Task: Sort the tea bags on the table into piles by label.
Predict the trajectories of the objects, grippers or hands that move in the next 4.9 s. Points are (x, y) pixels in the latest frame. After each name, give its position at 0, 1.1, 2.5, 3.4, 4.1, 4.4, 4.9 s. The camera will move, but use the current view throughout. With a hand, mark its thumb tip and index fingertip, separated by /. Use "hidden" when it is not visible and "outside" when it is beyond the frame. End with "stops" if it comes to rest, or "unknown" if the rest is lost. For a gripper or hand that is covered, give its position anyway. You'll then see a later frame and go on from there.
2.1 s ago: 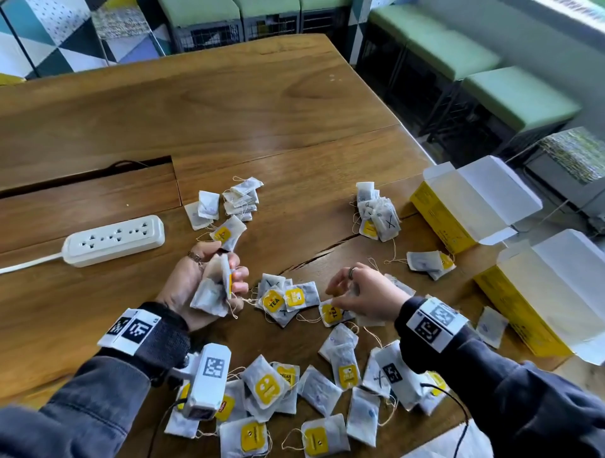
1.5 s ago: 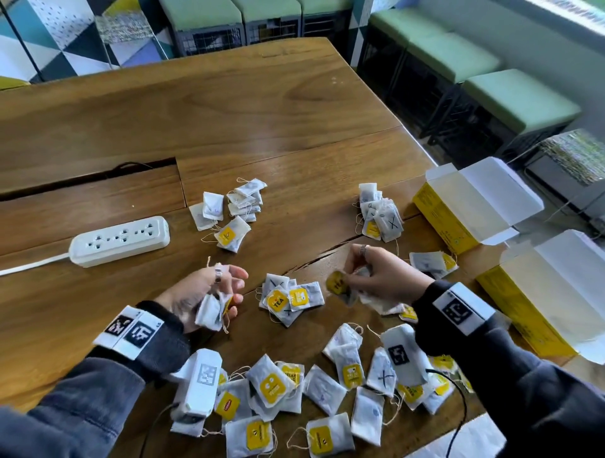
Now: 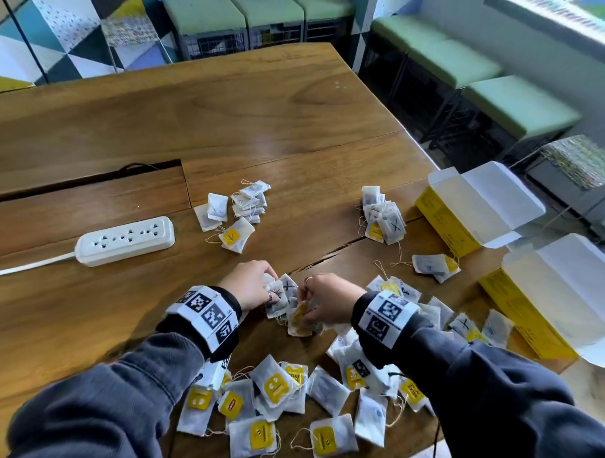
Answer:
bunch of white tea bags: (269, 284) (265, 277) (231, 219) stops
tea bag with yellow tag: (302, 319) (293, 305) hidden hidden hidden hidden hidden
small cluster of tea bags: (287, 298) (283, 312) (393, 244) stops
white tea bag with yellow tag: hidden hidden (263, 283) (262, 243) (250, 250) (252, 236) (240, 244)
left hand: (279, 296)/(276, 279) (284, 281)/(280, 277) (256, 290)/(253, 285) (249, 248)/(247, 226) (236, 253)/(238, 248) (225, 220)/(238, 222) (212, 253)/(217, 234)
right hand: (298, 322)/(297, 304) (283, 307)/(288, 293) (264, 270)/(267, 282) (274, 244)/(284, 229) (258, 254)/(258, 235) (261, 234)/(258, 232) (261, 293)/(265, 281)

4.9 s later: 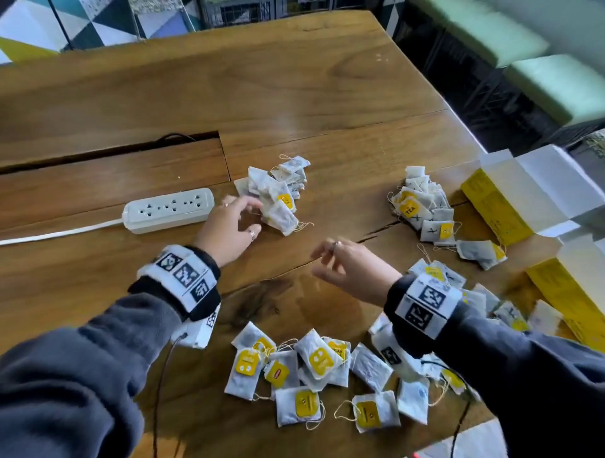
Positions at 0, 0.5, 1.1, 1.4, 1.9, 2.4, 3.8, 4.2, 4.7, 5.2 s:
tea bag with large yellow tag: (318, 355) (317, 347) (399, 296) (420, 292) (389, 299) (245, 344) (232, 315) (201, 323) (197, 339) (220, 320)
tea bag with yellow tag: (245, 373) (245, 373) (248, 379) (277, 321) (272, 322) (233, 360) (215, 342) (191, 356) (187, 371) (213, 358)
tea bag with long loose string: (313, 380) (313, 380) (313, 380) (313, 380) (313, 380) (330, 374) (347, 348) (357, 350) (330, 366) (330, 366)
left hand: (258, 225)/(263, 207) (250, 373)/(246, 323) (263, 368)/(242, 339) (264, 314)/(275, 295) (273, 274)/(311, 287) (261, 316)/(278, 320) (239, 299)/(237, 293) (209, 320)/(218, 309) (206, 335)/(221, 314) (239, 308)/(246, 302)
right hand: (308, 268)/(310, 257) (316, 348)/(320, 338) (404, 308)/(419, 325) (425, 307)/(430, 315) (396, 306)/(391, 311) (329, 354)/(335, 354) (345, 321)/(349, 305) (378, 294)/(372, 288) (243, 330)/(244, 309) (253, 312)/(261, 318)

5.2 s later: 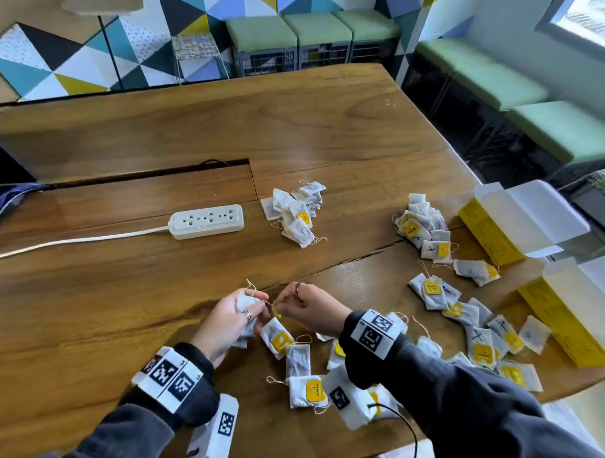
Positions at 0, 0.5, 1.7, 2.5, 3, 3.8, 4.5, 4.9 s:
tea bag with large yellow tag: (248, 310) (265, 308) (261, 301) (273, 296) (265, 307) (264, 303) (263, 299) (275, 304)
tea bag with yellow tag: (241, 340) (261, 338) hidden (280, 321) (262, 332) hidden hidden hidden
tea bag with long loose string: (325, 335) (325, 335) (325, 335) (325, 335) (325, 335) (337, 321) (337, 320) (320, 313)
tea bag with yellow tag: (277, 338) (277, 338) (277, 338) (277, 338) (277, 338) (281, 341) (291, 319) (294, 317)
left hand: (263, 301)/(269, 297) (281, 298)/(286, 295) (278, 289)/(282, 287) (297, 293)/(292, 287) (283, 297)/(287, 290) (282, 338)/(276, 326) (279, 318)/(293, 298) (293, 319)/(301, 301)
right hand: (274, 305)/(281, 310) (296, 300)/(297, 302) (286, 304)/(290, 305) (302, 294)/(300, 289) (330, 274)/(336, 275) (333, 328)/(339, 315) (314, 283)/(301, 299) (292, 322)/(293, 313)

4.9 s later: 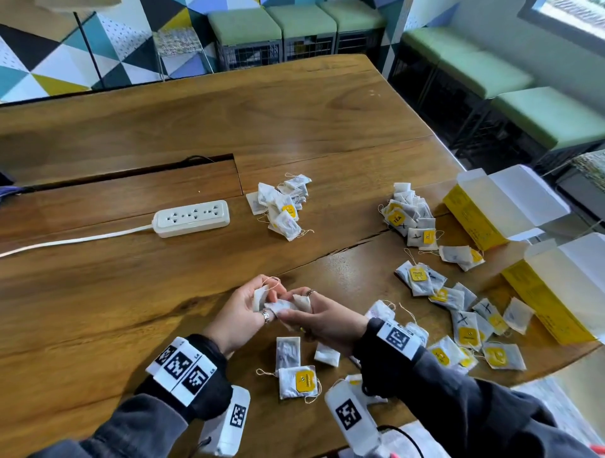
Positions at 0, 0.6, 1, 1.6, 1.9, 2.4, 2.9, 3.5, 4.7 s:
tea bag with long loose string: (302, 303) (352, 302) (307, 309) (289, 304) (283, 293) (290, 284) (291, 304) hidden hidden
tea bag with yellow tag: (327, 354) (327, 354) (327, 354) (327, 354) (327, 354) (327, 354) (327, 354) (327, 354) (336, 315)
tea bag with yellow tag: (281, 309) (277, 336) hidden hidden hidden hidden hidden hidden hidden
tea bag with red and yellow tag: (288, 351) (288, 353) (293, 321) (292, 315) hidden hidden hidden hidden hidden
tea bag with square yellow tag: (298, 382) (298, 382) (298, 382) (298, 382) (298, 382) (298, 382) (298, 382) (300, 382) (269, 301)
left hand: (279, 312)/(286, 293) (291, 353)/(289, 337) (287, 308)/(289, 313) (291, 303)/(290, 303) (282, 295)/(278, 293) (289, 284)/(284, 279) (316, 305)/(313, 285) (300, 375)/(297, 361) (257, 254)/(286, 294)
right hand: (278, 314)/(279, 305) (346, 292)/(347, 289) (292, 282)/(302, 289) (289, 277)/(287, 292) (320, 276)/(310, 278) (308, 261)/(290, 267) (299, 264)/(294, 275) (325, 323)/(326, 315) (336, 317)/(332, 307)

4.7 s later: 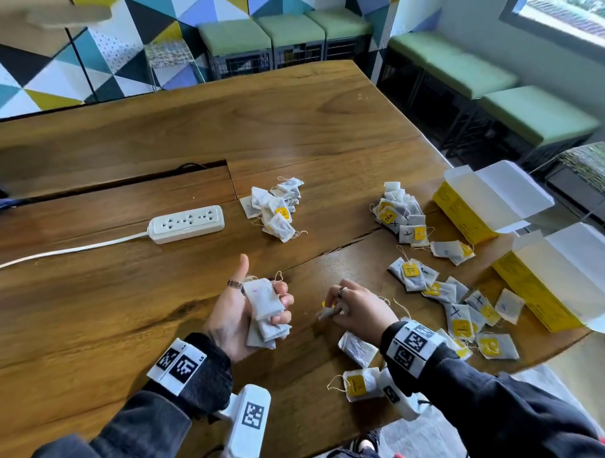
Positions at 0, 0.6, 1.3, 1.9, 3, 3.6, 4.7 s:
tea bag with yellow tag: (330, 311) (323, 279) (314, 277) (291, 280) (283, 218) hidden hidden
tea bag with square yellow tag: (264, 298) (277, 301) (283, 268) (267, 268) hidden hidden hidden
white tea bag with yellow tag: (449, 249) (449, 249) (449, 249) (449, 249) hidden (442, 249) (406, 233)
left hand: (250, 254)/(280, 292) (292, 300)/(301, 300) (306, 277)/(306, 277) (291, 292)/(297, 284) (276, 225)/(287, 209) (279, 228)/(275, 210) (402, 231)/(401, 224)
right hand: (331, 314)/(327, 305) (323, 288)/(328, 283) (322, 277)/(311, 263) (350, 280)/(348, 280) (390, 195)/(396, 193) (440, 249)/(438, 238) (455, 265)/(449, 251)

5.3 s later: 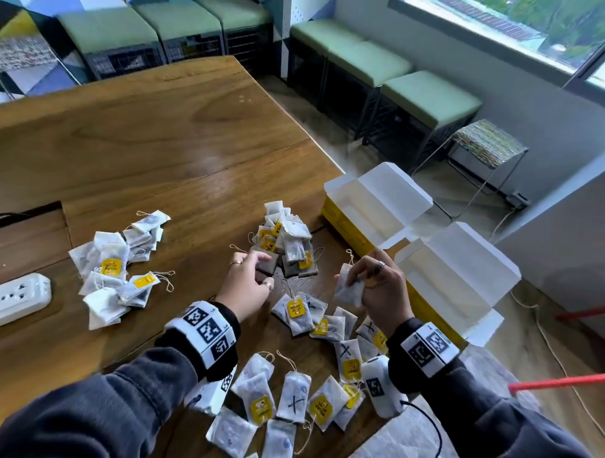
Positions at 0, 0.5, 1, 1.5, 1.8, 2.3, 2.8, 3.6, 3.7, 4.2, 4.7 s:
white tea bag with yellow tag: (349, 286) (337, 283) (315, 272) (323, 262) (323, 262) (323, 262) (323, 262) hidden hidden hidden hidden
tea bag with yellow tag and blue dot: (294, 313) (298, 312) (271, 307) (253, 305) (247, 302) (253, 287) (242, 301) (141, 281) stops
tea bag marked with X: (316, 308) (316, 308) (316, 308) (274, 303) (285, 301) (285, 286) (252, 296) (314, 265) (320, 268) stops
tea bag with yellow tag: (328, 328) (328, 328) (328, 328) (328, 328) (328, 328) (328, 328) (328, 328) (328, 328) (328, 328) (314, 336) (282, 365)
left hand: (271, 276)/(270, 257) (301, 321)/(298, 290) (273, 310)/(274, 289) (259, 317)/(260, 281) (242, 301)/(244, 278) (248, 302)/(250, 275) (236, 300)/(251, 286) (127, 286)/(138, 245) (134, 289)/(143, 250) (264, 371)/(267, 343) (259, 365)/(263, 352)
right hand: (338, 277)/(349, 283) (341, 277)/(334, 276) (321, 275)/(315, 262) (273, 311)/(276, 303) (306, 309)/(294, 310) (289, 303)/(296, 292) (253, 290)/(262, 280) (314, 271)/(324, 256) (324, 265)/(335, 248) (308, 332)/(310, 323) (291, 336)/(301, 340)

